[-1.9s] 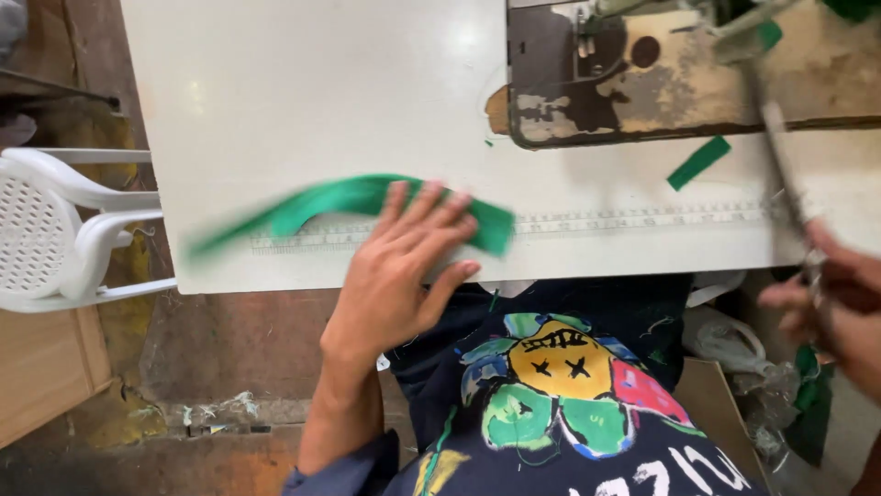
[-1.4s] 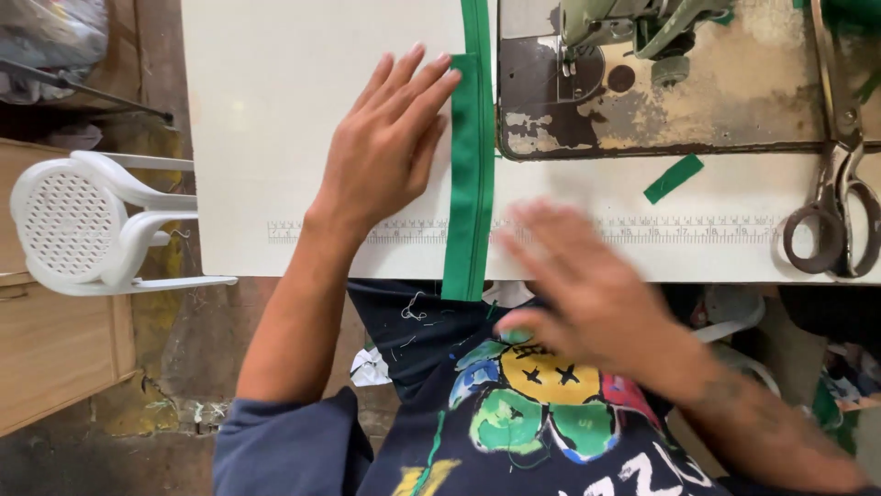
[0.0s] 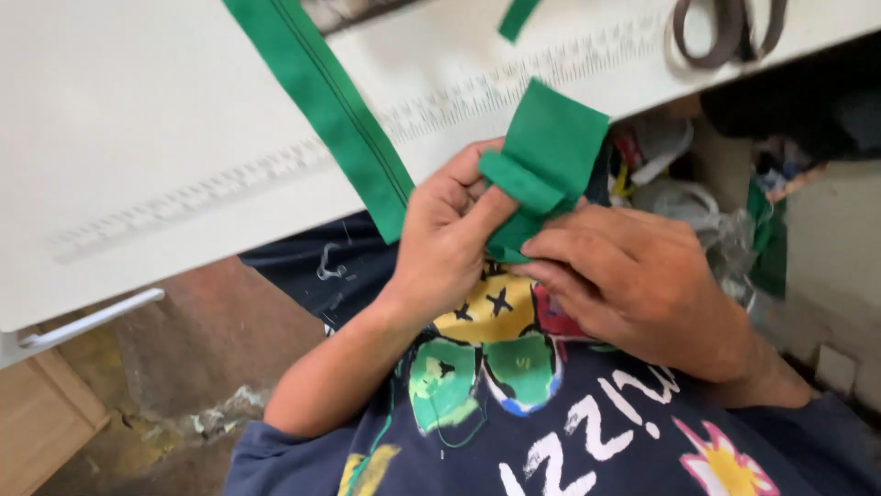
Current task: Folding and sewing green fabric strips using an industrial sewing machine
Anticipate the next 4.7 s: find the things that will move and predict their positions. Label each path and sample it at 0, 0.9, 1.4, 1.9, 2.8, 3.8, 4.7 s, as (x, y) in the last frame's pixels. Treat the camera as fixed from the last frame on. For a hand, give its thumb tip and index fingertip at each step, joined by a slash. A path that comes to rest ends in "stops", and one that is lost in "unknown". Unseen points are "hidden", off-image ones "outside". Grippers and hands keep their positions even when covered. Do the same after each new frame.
green zipper with attached fabric: (319, 90) (319, 90) (319, 90) (319, 90) (319, 90) outside outside
long green fabric strip: (520, 193) (473, 272) (461, 246) (454, 234) (469, 272) (342, 146) (357, 157)
wide green fabric piece: (560, 131) outside outside stops
left hand: (515, 177)/(537, 172) (458, 282)/(477, 260) (441, 225)/(424, 273) (441, 242)/(429, 243) (464, 274)/(446, 246) outside (334, 87)/(329, 77)

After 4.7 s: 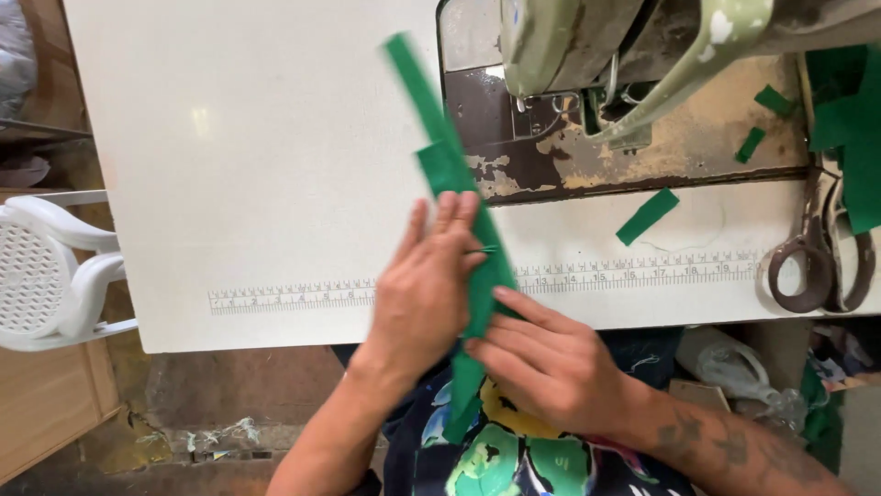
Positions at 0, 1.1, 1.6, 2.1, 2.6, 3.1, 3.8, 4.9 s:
green zipper with attached fabric: (452, 179) (471, 230) (467, 223) (470, 203) (470, 197) (470, 198) (501, 165) (505, 156)
long green fabric strip: (478, 324) (501, 311) (489, 306) (495, 289) (492, 272) (492, 269) (528, 242) (533, 226)
left hand: (469, 256)/(467, 248) (497, 183)/(489, 184) (485, 181)/(483, 169) (490, 231)/(478, 183) (487, 254)/(467, 205) (484, 254)/(469, 206) (518, 210)/(511, 171) (526, 190)/(511, 149)
right hand: (477, 371)/(467, 356) (510, 324)/(495, 307) (520, 337)/(486, 308) (492, 279)/(494, 236) (476, 272)/(478, 196) (474, 271)/(477, 193) (514, 233)/(512, 150) (525, 224)/(521, 132)

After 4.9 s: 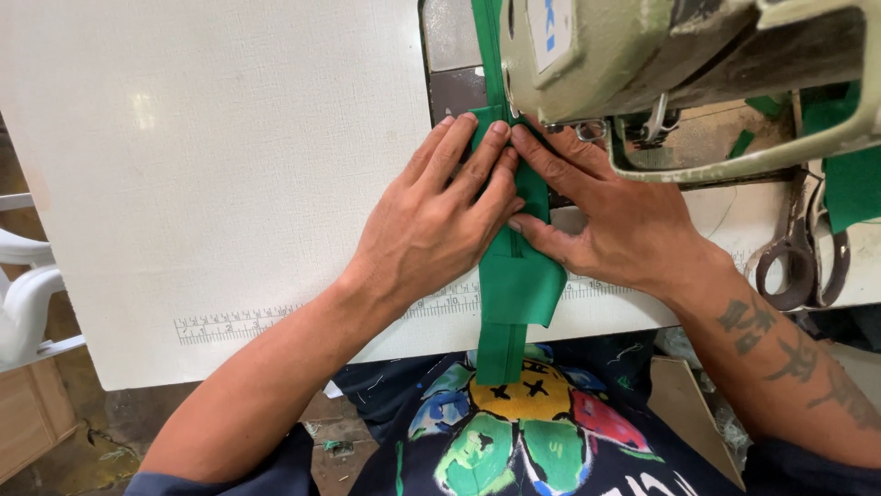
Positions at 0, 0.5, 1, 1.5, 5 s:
green zipper with attached fabric: (498, 158) (500, 157) (499, 158) (500, 159) (509, 199)
left hand: (527, 199)/(511, 156) (525, 200)/(509, 154) (523, 198)/(515, 152) (522, 201)/(513, 147) (534, 234)/(543, 180)

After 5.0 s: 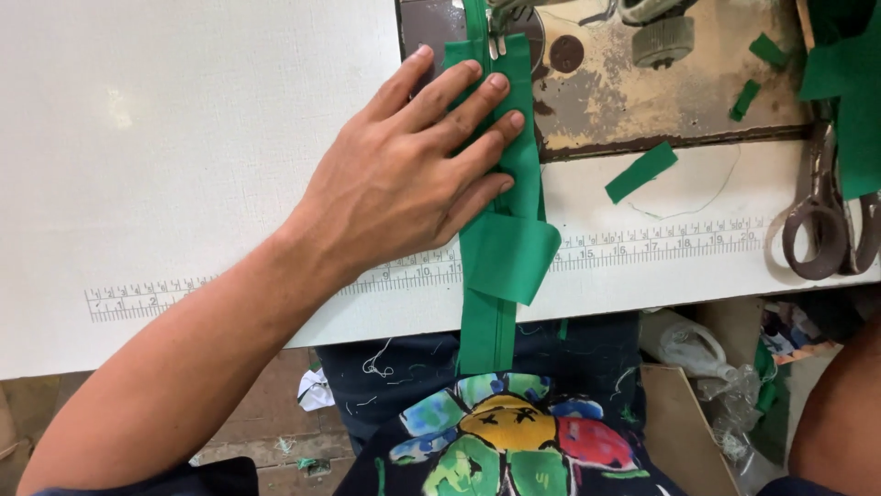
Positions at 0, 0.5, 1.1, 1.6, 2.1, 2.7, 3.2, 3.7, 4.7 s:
green zipper with attached fabric: (485, 145) (483, 143) (486, 147) (465, 178) (485, 181) (492, 189) (481, 165) (481, 169) (481, 152)
long green fabric strip: (524, 193) (524, 191) (529, 189) (523, 211) (543, 270) (540, 222) (527, 225) (530, 222) (532, 211)
left hand: (513, 189)/(523, 124) (510, 182)/(520, 116) (526, 198)/(526, 115) (536, 338)/(493, 266) (594, 492)/(564, 475) (481, 358)/(483, 353) (509, 301)/(500, 222) (531, 259)/(519, 187) (527, 255)/(512, 190)

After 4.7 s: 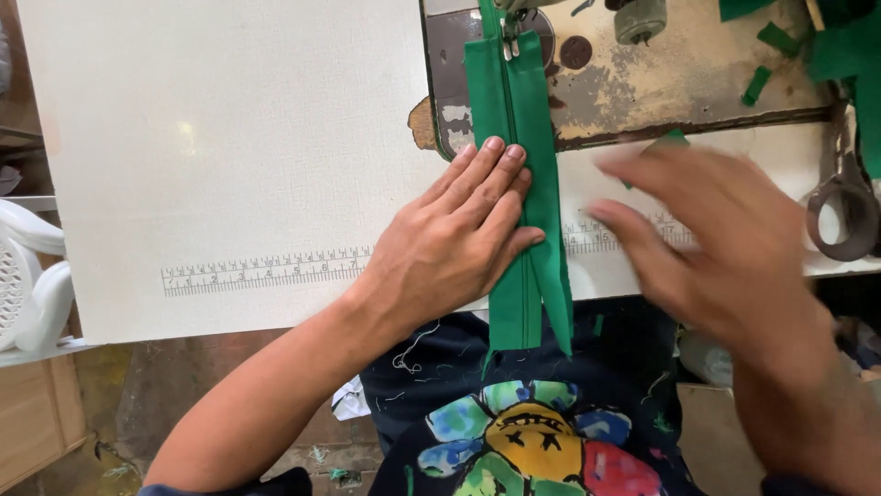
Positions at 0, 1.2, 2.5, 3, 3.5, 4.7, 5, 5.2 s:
green zipper with attached fabric: (498, 145) (499, 143) (499, 116) (496, 114) (498, 116) (494, 112) (494, 107) (492, 81)
long green fabric strip: (545, 196) (540, 187) (541, 143) (541, 145) (542, 145) (531, 133) (530, 125) (527, 98)
left hand: (541, 236)/(526, 177) (516, 250)/(523, 183) (518, 252)/(535, 195) (522, 240)/(534, 182) (531, 239)/(542, 182) (519, 244)/(521, 185) (512, 262)/(519, 204) (510, 233)/(514, 178)
right hand: (591, 228)/(601, 187) (522, 248)/(515, 165) (578, 288)/(602, 221) (542, 286)/(560, 286) (540, 281)/(568, 297) (524, 240)/(518, 165) (522, 255)/(514, 184) (522, 230)/(513, 157)

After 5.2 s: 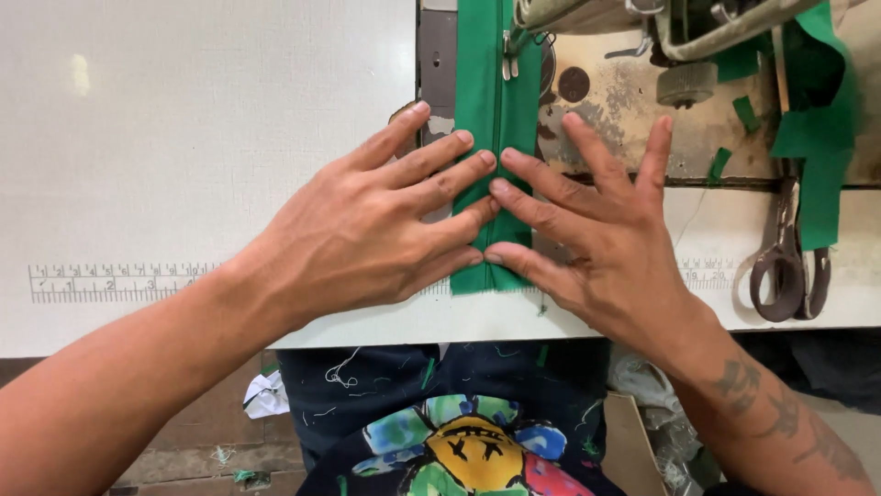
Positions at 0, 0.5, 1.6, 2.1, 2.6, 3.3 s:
green zipper with attached fabric: (480, 90) (481, 64) (483, 92) (491, 71) (484, 68) (483, 72)
long green fabric strip: (518, 117) (524, 87) (525, 113) (532, 104) stops
left hand: (482, 260)/(493, 202) (475, 217)/(501, 166) (492, 249)/(501, 201) (486, 224)/(504, 170) (491, 226)/(516, 176) (491, 246)/(517, 190)
right hand: (491, 255)/(495, 180) (504, 219)/(498, 148) (513, 262)/(518, 206) (505, 241)/(547, 224) (508, 222)/(528, 237) (514, 231)/(545, 209)

